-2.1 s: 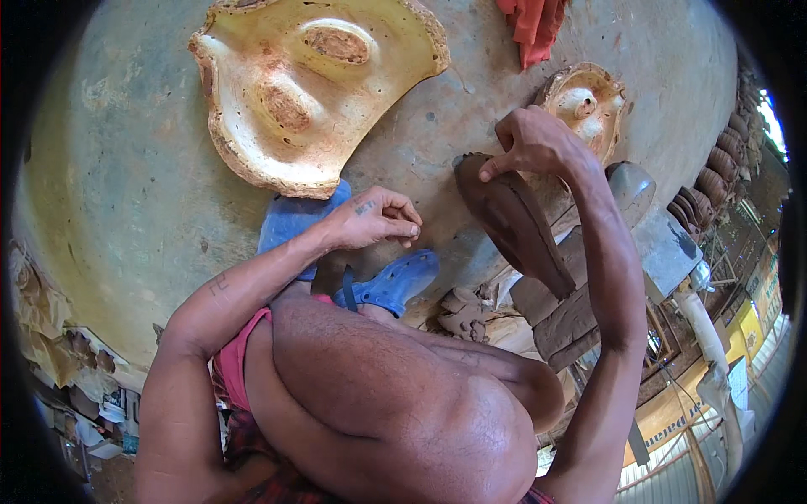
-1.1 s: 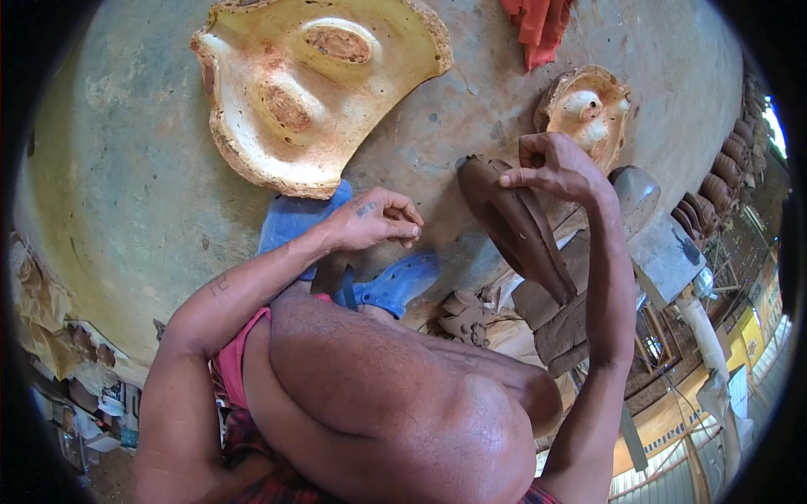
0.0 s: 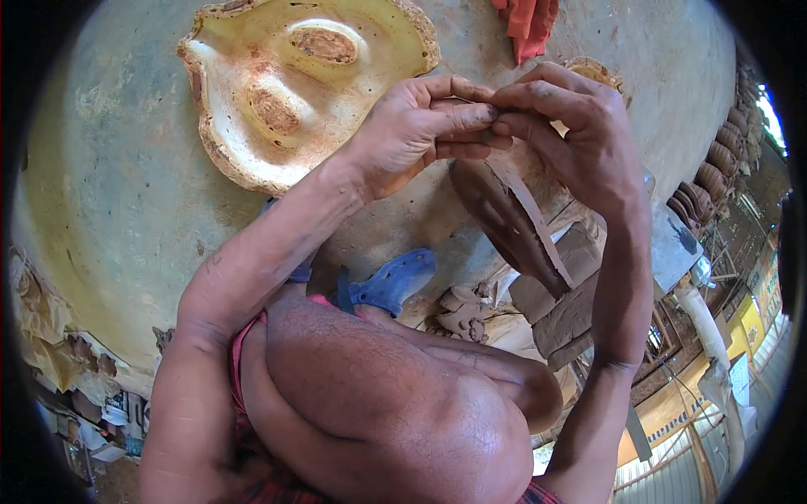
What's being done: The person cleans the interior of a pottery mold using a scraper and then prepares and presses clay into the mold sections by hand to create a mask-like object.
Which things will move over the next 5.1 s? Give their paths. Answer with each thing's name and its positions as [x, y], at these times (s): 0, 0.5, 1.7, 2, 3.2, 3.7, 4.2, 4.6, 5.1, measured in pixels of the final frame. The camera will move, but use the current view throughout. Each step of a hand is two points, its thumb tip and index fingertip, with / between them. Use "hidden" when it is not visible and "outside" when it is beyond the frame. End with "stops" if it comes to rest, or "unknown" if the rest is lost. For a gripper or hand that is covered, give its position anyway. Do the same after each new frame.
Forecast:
left hand: [479, 106]/[496, 100] [418, 167]/[424, 159] [410, 197]/[414, 191] unknown
right hand: [507, 123]/[500, 98] [509, 152]/[503, 141] [493, 151]/[488, 142] [494, 160]/[485, 151] [457, 149]/[497, 145] [483, 170]/[514, 146] [555, 188]/[574, 153] [645, 307]/[679, 311] [494, 325]/[502, 321]

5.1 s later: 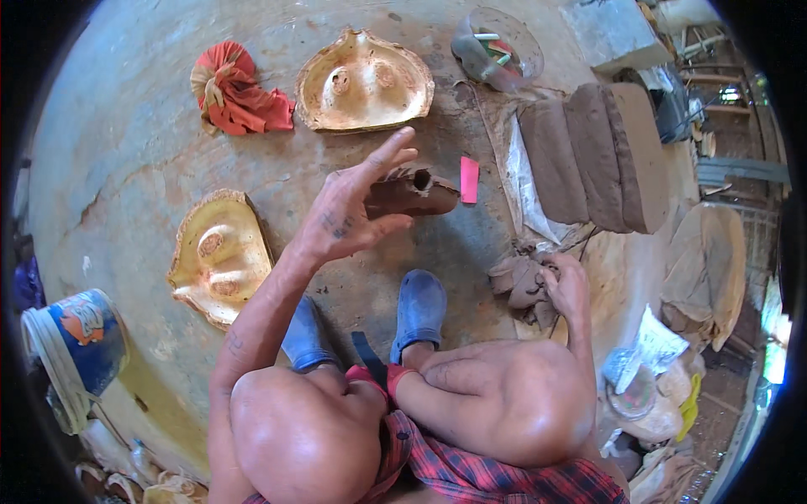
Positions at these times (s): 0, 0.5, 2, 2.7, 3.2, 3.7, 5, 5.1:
brown molded clay mask-like piece: [414, 195] [414, 195] [414, 195] [414, 195] [414, 195] [387, 210] [382, 400] [406, 497]
left hand: [407, 230]/[408, 131] [400, 205]/[398, 118] [413, 208]/[396, 132] [411, 200]/[381, 120] [302, 157]/[314, 163] [320, 180]/[339, 198] [224, 344]/[271, 337] [201, 400]/[264, 393]
right hand: [545, 263]/[551, 252] [407, 216]/[416, 161] [405, 206]/[404, 166] [431, 213]/[438, 159] [474, 169]/[446, 174] [447, 172]/[428, 198] [491, 248]/[456, 252] [555, 253]/[493, 260]

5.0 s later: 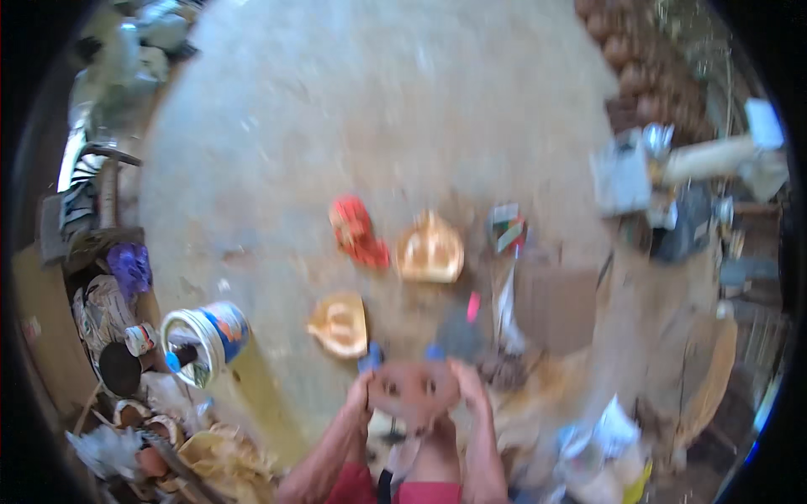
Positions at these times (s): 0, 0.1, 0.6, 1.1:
brown molded clay mask-like piece: [414, 392] [411, 412] [409, 410] [405, 346]
left hand: [373, 371]/[386, 371] [371, 384]/[386, 385] [346, 362]/[367, 357] [349, 293]/[372, 287]
right hand: [452, 364]/[446, 360] [456, 372]/[448, 368] [461, 310]/[451, 313] [482, 222]/[465, 222]

